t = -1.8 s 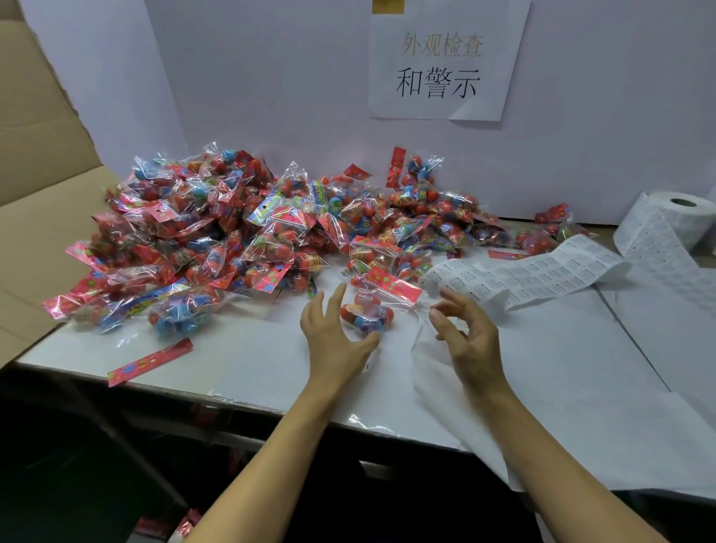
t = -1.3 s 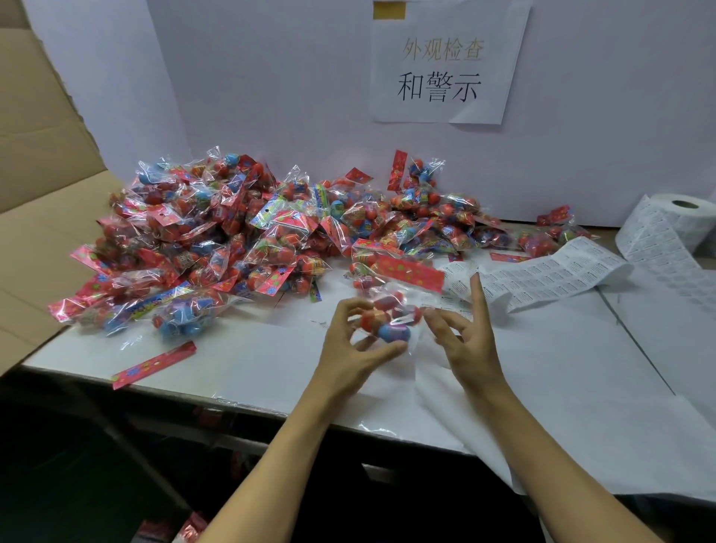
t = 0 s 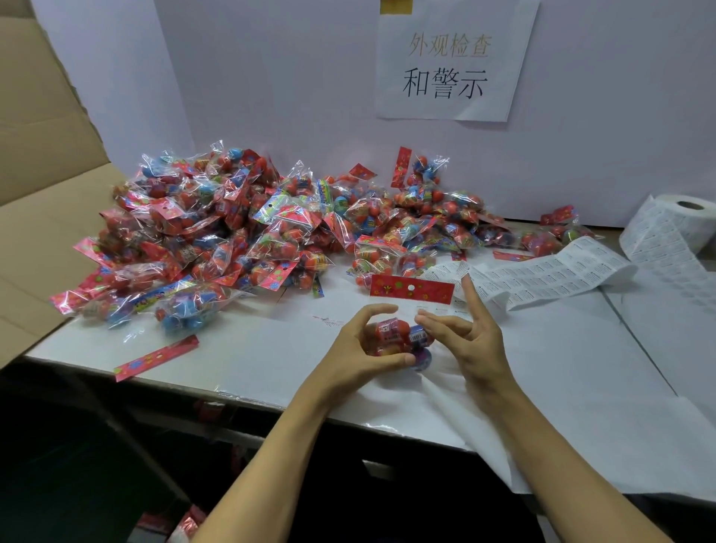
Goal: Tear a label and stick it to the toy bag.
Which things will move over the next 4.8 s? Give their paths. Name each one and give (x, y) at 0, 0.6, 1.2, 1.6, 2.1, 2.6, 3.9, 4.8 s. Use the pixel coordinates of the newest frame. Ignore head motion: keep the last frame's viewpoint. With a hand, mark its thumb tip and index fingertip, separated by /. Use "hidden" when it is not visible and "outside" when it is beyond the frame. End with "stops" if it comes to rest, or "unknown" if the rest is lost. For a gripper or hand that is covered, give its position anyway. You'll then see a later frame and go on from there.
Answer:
toy bag with red and blue eggs: (404, 322) (385, 301) (386, 301) (385, 299) (389, 303) stops
small white label: hidden (437, 308) (426, 313) (417, 323) (408, 332) (406, 335) (408, 333) (401, 335)
left hand: (414, 359)/(398, 309) (400, 329)/(363, 280) (397, 330)/(355, 273) (394, 333)/(398, 304) (399, 342)/(402, 308) (403, 338)/(402, 309) (400, 329)/(401, 311) (392, 326)/(395, 315)
right hand: (421, 321)/(461, 272) (436, 318)/(442, 308) (427, 323)/(430, 309) (420, 329)/(424, 320) (409, 335)/(430, 308) (408, 337)/(427, 310) (422, 318)/(439, 306) (410, 330)/(428, 305)

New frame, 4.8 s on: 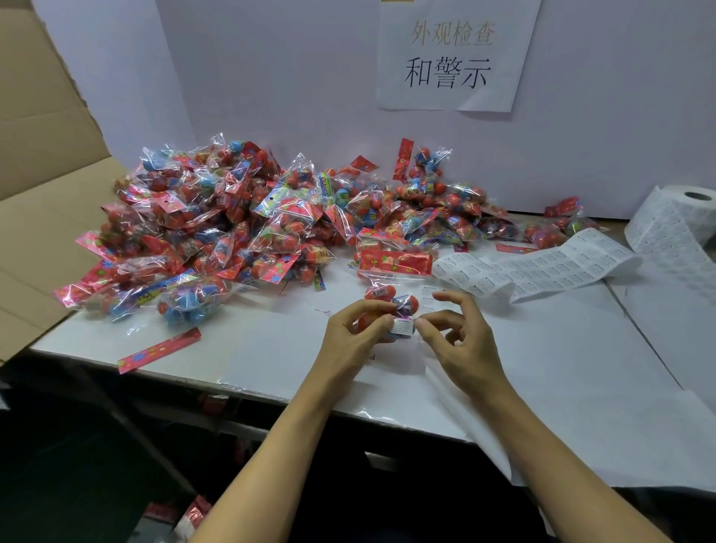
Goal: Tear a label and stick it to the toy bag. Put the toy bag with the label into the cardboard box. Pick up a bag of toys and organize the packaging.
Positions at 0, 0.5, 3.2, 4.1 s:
left hand: (393, 319)/(397, 307) (401, 324)/(399, 303) (455, 342)/(454, 324) (384, 290)/(386, 261)
right hand: (412, 322)/(430, 297) (409, 325)/(432, 292) (631, 326)/(631, 332) (432, 313)/(429, 319)

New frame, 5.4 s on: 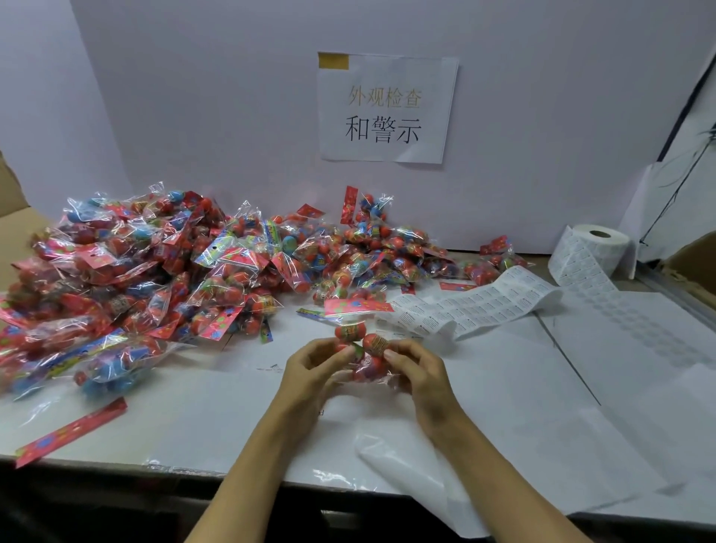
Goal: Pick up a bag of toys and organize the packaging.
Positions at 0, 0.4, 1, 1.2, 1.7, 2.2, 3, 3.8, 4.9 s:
toy bag with red and green eggs: (360, 341) (350, 360) (356, 362) (358, 364) (350, 389) (359, 381) (365, 370) (357, 349) (374, 341)
left hand: (357, 353)/(352, 338) (369, 373)/(351, 350) (361, 368)/(355, 347) (362, 365)/(355, 345) (359, 359)/(358, 365) (359, 356)/(359, 367) (359, 362)/(361, 365) (353, 360)/(347, 350) (356, 363)/(339, 339)
right hand: (384, 355)/(377, 348) (363, 369)/(364, 356) (370, 359)/(369, 357) (366, 365)/(368, 362) (357, 377)/(363, 378) (373, 353)/(374, 379) (372, 359)/(372, 375) (376, 351)/(395, 352) (379, 359)/(384, 342)

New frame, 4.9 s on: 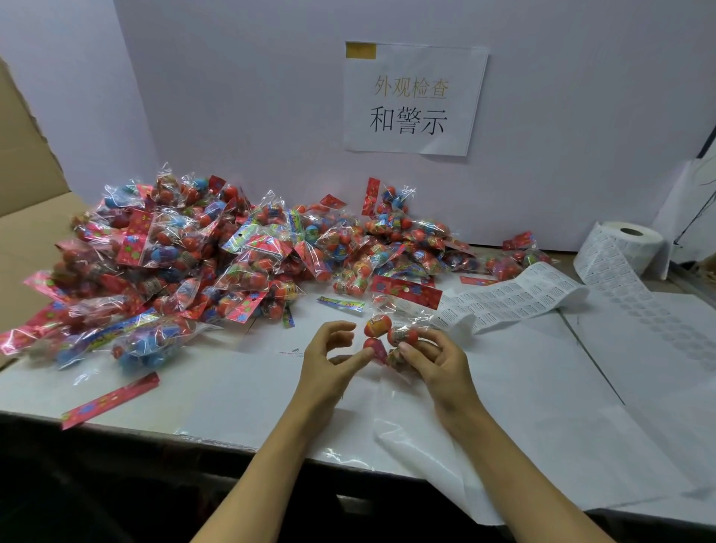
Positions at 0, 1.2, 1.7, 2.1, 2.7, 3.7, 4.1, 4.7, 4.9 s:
toy bag with red and green eggs: (395, 330) (383, 315) (386, 319) (385, 316) (385, 308) (403, 347) (390, 376) (401, 371) (397, 366)
left hand: (377, 351)/(360, 327) (379, 350)/(379, 332) (385, 354)/(384, 343) (378, 352)/(379, 340) (367, 346)/(364, 334) (375, 338)/(372, 331) (384, 356)/(384, 361) (399, 374)/(387, 340) (390, 369)/(362, 319)
right hand: (399, 348)/(405, 332) (393, 341)/(394, 332) (388, 352)/(397, 373) (395, 344)/(390, 358) (405, 339)/(415, 354) (396, 351)/(406, 329) (392, 349)/(392, 352) (403, 348)/(403, 345) (409, 340)/(405, 338)

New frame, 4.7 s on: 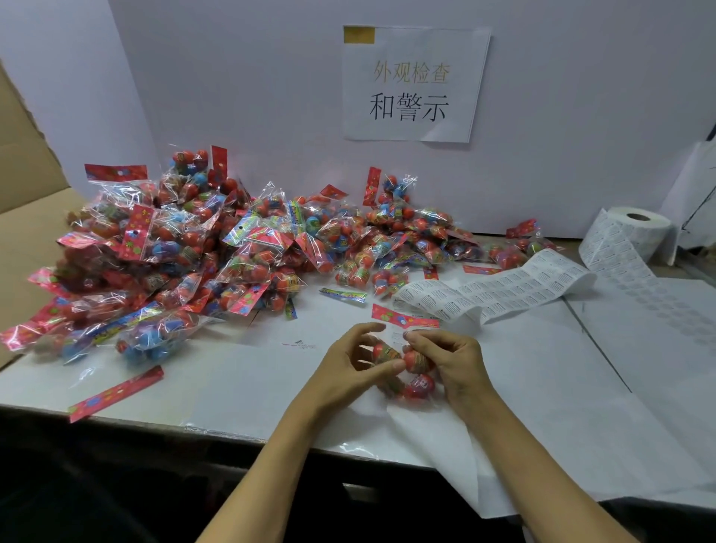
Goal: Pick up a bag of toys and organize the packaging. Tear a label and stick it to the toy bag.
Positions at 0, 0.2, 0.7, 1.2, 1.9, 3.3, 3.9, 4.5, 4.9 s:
toy bag with red and green eggs: (404, 360) (400, 356) (342, 322) (342, 322) (342, 322) (342, 322) (342, 322) (342, 323) (390, 336)
long white strip of labels: (480, 298) (480, 298) (480, 298) (461, 295) (464, 297) (476, 300) stops
left hand: (402, 363)/(390, 330) (393, 359)/(364, 310) (412, 370)/(384, 357) (391, 377)/(386, 358) (383, 352)/(394, 350) (390, 347)/(391, 360) (393, 348)/(389, 362) (352, 347)/(337, 313) (384, 370)/(385, 337)
right hand: (406, 338)/(406, 335) (412, 330)/(408, 328) (460, 303)/(431, 317) (436, 333)/(421, 331) (390, 350)/(388, 342) (385, 360)/(393, 334) (399, 346)/(399, 337) (414, 332)/(446, 285) (402, 338)/(451, 286)

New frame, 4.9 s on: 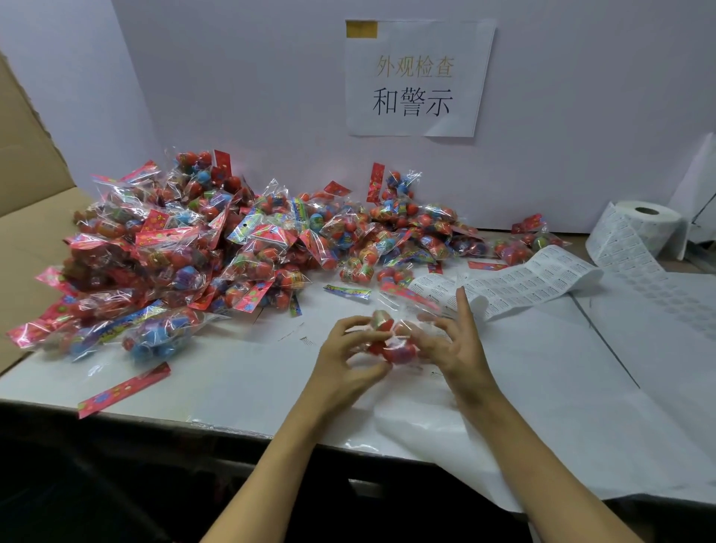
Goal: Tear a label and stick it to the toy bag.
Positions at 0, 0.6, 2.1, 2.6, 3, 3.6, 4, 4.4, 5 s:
toy bag with red and green eggs: (395, 333) (387, 357) (367, 328) stops
small white label: hidden hidden (402, 338) (393, 345) (392, 346) (392, 348) (394, 352) stops
left hand: (389, 366)/(390, 333) (381, 347)/(375, 346) (381, 357)/(371, 305) (393, 352)/(373, 306) (390, 353)/(374, 308) (390, 355)/(375, 309) (392, 349)/(374, 311) (387, 347)/(376, 316) (384, 346)/(375, 316)
right hand: (406, 334)/(456, 282) (404, 346)/(441, 294) (405, 349)/(409, 335) (398, 355)/(402, 342) (398, 356)/(401, 343) (402, 346)/(404, 345) (396, 343)/(401, 339) (394, 349)/(396, 345) (395, 350)/(395, 346)

